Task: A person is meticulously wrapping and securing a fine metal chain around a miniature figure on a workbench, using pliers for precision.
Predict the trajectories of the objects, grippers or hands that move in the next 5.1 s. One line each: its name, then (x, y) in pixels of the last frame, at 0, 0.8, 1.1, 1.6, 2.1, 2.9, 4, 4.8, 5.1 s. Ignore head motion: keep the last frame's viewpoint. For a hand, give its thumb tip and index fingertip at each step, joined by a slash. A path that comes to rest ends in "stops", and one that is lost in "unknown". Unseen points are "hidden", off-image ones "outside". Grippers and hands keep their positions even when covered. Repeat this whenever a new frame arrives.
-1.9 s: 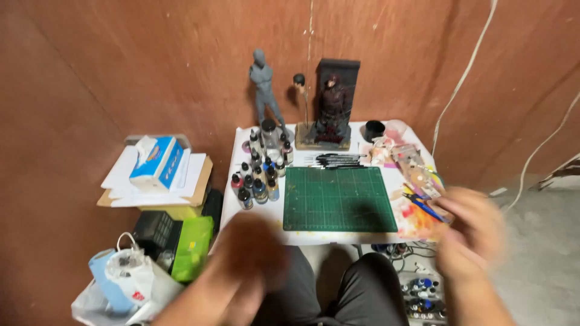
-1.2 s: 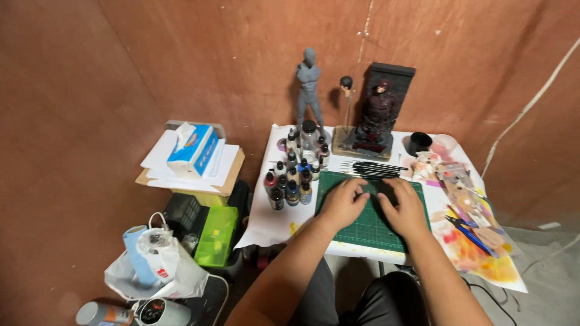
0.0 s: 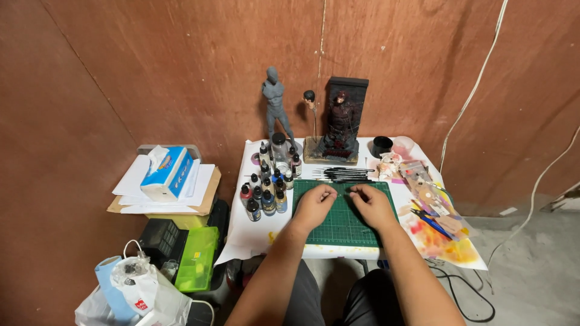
dark red chained figure statue with wall base: (343, 120) (343, 116) (342, 115) (356, 106) (358, 141) (350, 149) (353, 177) stops
left hand: (334, 197)/(336, 193) (349, 127)/(327, 116) (349, 125)/(329, 118) (359, 117)/(338, 106) (361, 155)/(350, 137) (348, 165)/(340, 148) (325, 193)/(322, 180) (296, 236)/(302, 235) (299, 222)/(299, 215)
right hand: (352, 196)/(351, 189) (366, 186)/(364, 185) (376, 183)/(373, 182) (385, 182)/(382, 181) (371, 194)/(384, 167) (368, 248)/(360, 239) (374, 269)/(365, 260) (397, 255)/(389, 249) (391, 250)/(381, 235)

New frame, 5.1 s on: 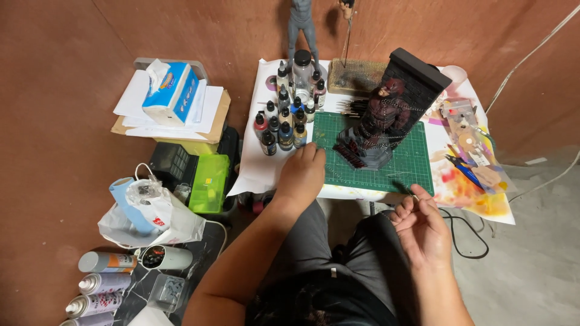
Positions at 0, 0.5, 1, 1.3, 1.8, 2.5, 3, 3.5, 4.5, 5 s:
dark red chained figure statue with wall base: (390, 116) (390, 116) (390, 116) (390, 116) (390, 116) (390, 116) (390, 116) (396, 114) (392, 129) (394, 129)
left hand: (318, 163)/(320, 156) (320, 154)/(322, 151) (318, 145)/(327, 144) (327, 146)/(335, 148) (342, 137)/(350, 141) (350, 146)/(358, 147) (399, 197)/(405, 197) (384, 137)/(367, 108) (371, 135)/(378, 107) (356, 196)/(367, 192)
right hand: (422, 204)/(413, 187) (431, 204)/(422, 187) (420, 209)/(410, 193) (414, 207)/(404, 192) (465, 203)/(458, 182) (462, 205)/(455, 186) (477, 198)/(478, 182) (494, 140)/(498, 128) (410, 166)/(403, 155) (375, 235)/(367, 227)

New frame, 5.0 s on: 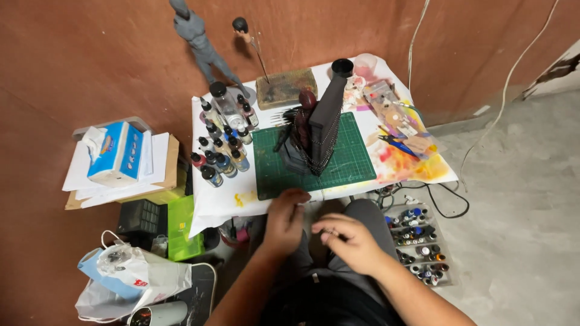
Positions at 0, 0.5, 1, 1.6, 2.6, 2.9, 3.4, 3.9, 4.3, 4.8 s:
left hand: (297, 203)/(306, 196) (313, 187)/(318, 183) (283, 178)/(293, 176) (284, 180)/(293, 184) (310, 212)/(315, 210) (292, 190)/(286, 181) (320, 185)/(322, 180) (317, 181)/(318, 175) stops
right hand: (323, 234)/(314, 229) (301, 264)/(291, 252) (346, 160)/(345, 151) (329, 172)/(332, 171) (330, 188)/(327, 180) (337, 182)/(334, 179) (324, 195)/(321, 190) (313, 213)/(311, 210) (323, 199)/(320, 194) (324, 177)/(325, 175)

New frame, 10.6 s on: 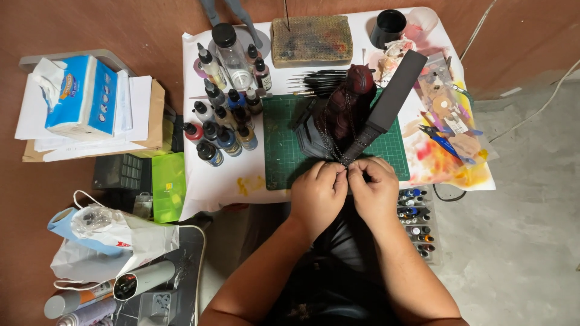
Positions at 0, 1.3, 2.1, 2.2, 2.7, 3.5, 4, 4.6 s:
blue-handled pliers: (438, 139) (438, 139) (440, 133) (439, 133) (414, 143) (444, 171) (357, 280) (367, 211)
clear plastic bag of small parts: (445, 106) (445, 106) (445, 106) (445, 106) (437, 121) stops
left hand: (341, 170)/(339, 170) (340, 174)/(339, 171) (334, 180)/(338, 177) (333, 181)/(336, 179) (336, 178)/(339, 171) (332, 177)/(336, 175) (328, 172)/(333, 176) (340, 172)/(339, 167)
right hand: (352, 165)/(352, 171) (355, 164)/(353, 169) (440, 141)/(445, 138) (444, 144)/(445, 137) (422, 150)/(420, 138) (464, 164)/(456, 160) (355, 277)/(344, 276) (370, 219)/(353, 208)

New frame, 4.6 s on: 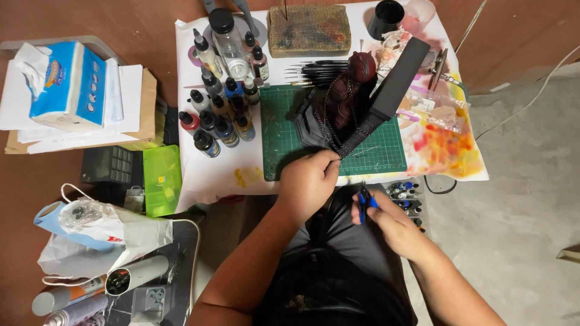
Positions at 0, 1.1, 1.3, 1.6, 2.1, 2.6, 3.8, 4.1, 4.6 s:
blue-handled pliers: (365, 202) (358, 173) (359, 174) (358, 174) (357, 173) (357, 172) (356, 173) (357, 173) (360, 180)
right hand: (367, 210)/(351, 200) (359, 183)/(360, 175) (360, 183)/(357, 176) (358, 183)/(356, 176) (357, 182)/(356, 174) (357, 182)/(356, 173) (356, 183)/(357, 174) (357, 182)/(355, 180) (361, 179)/(358, 196)

